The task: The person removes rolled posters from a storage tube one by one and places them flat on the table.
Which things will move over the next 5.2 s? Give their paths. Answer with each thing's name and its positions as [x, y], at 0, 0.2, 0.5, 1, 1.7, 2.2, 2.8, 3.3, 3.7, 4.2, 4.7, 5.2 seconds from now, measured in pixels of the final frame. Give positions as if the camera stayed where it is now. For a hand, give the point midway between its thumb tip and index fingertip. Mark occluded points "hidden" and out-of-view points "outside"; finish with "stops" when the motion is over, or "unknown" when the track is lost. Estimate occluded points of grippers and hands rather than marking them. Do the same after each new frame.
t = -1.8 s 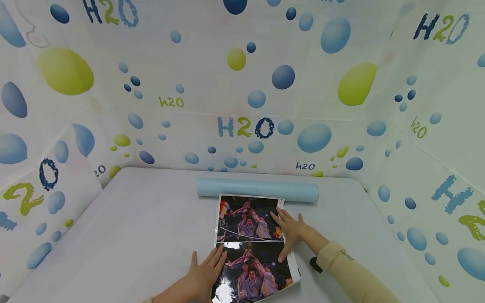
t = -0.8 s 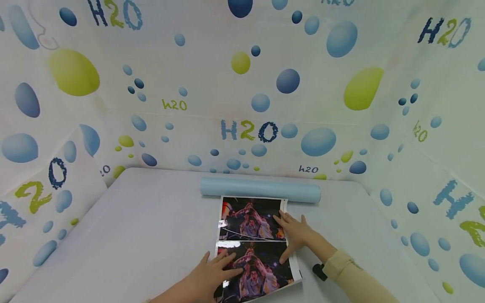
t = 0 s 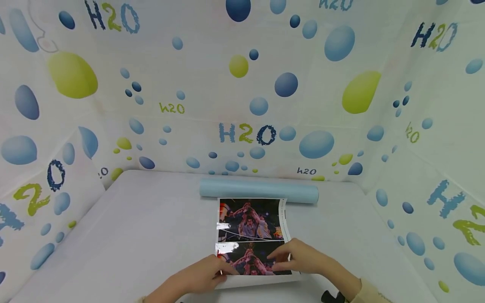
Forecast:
glossy photo posters with white backs: [252, 242] [252, 243] [252, 242] [252, 240] [254, 240] [251, 236] [251, 234] [254, 233] [253, 233] [254, 247] [256, 241] [250, 244]
left hand: [228, 277] [228, 271] [228, 266] [238, 268] [242, 269] [239, 258] [238, 253] [236, 252] [236, 250] [238, 256] [237, 255] [236, 250]
right hand: [264, 263] [264, 268] [264, 268] [264, 260] [265, 269] [262, 258] [259, 249] [262, 250] [262, 245] [267, 262] [265, 249] [264, 252]

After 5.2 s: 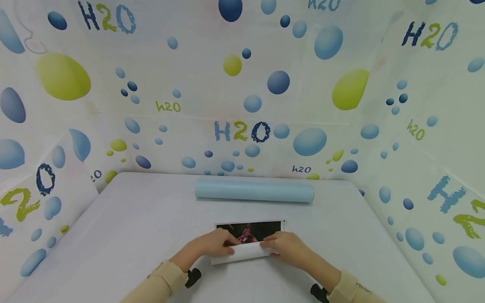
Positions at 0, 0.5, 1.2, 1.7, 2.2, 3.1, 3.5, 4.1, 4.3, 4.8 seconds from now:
glossy photo posters with white backs: [247, 243] [248, 240] [245, 248] [250, 243] [250, 239] [232, 238] [229, 240] [224, 238] [222, 236] [206, 220]
light blue storage tube: [255, 190] [255, 190] [255, 190] [255, 190] [255, 190] [255, 190] [254, 191] [254, 192] [259, 194] [286, 200]
left hand: [233, 249] [229, 251] [227, 248] [229, 246] [226, 238] [198, 238] [195, 240] [190, 240] [186, 237] [171, 227]
right hand: [260, 251] [258, 242] [261, 247] [260, 242] [262, 239] [256, 197] [260, 194] [261, 194] [266, 195] [294, 201]

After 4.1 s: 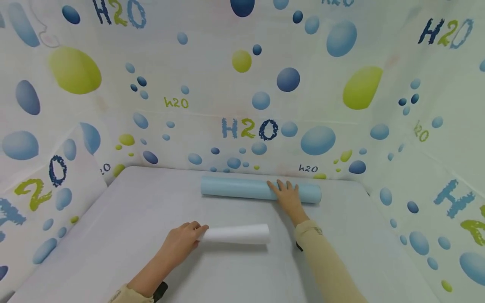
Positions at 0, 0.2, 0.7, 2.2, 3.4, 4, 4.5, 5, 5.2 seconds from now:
glossy photo posters with white backs: [231, 235] [228, 232] [213, 217] [211, 209] [205, 207] [206, 206] hidden hidden hidden
light blue storage tube: [261, 189] [266, 192] [292, 198] [293, 208] [291, 211] [283, 210] [278, 212] [272, 208] [267, 207]
left hand: [197, 236] [193, 233] [179, 222] [180, 210] [182, 196] [195, 194] [198, 195] [223, 206] [221, 204]
right hand: [267, 191] [273, 193] [301, 200] [305, 210] [301, 213] [293, 214] [288, 215] [280, 210] [275, 208]

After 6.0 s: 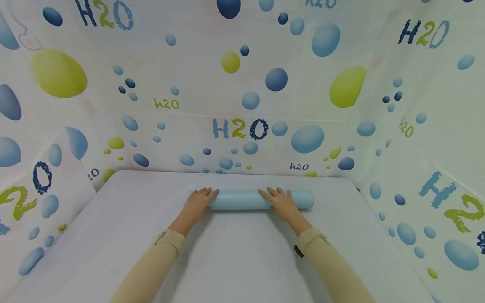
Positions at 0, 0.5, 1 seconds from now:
right hand: [259, 200] [272, 200] [277, 206]

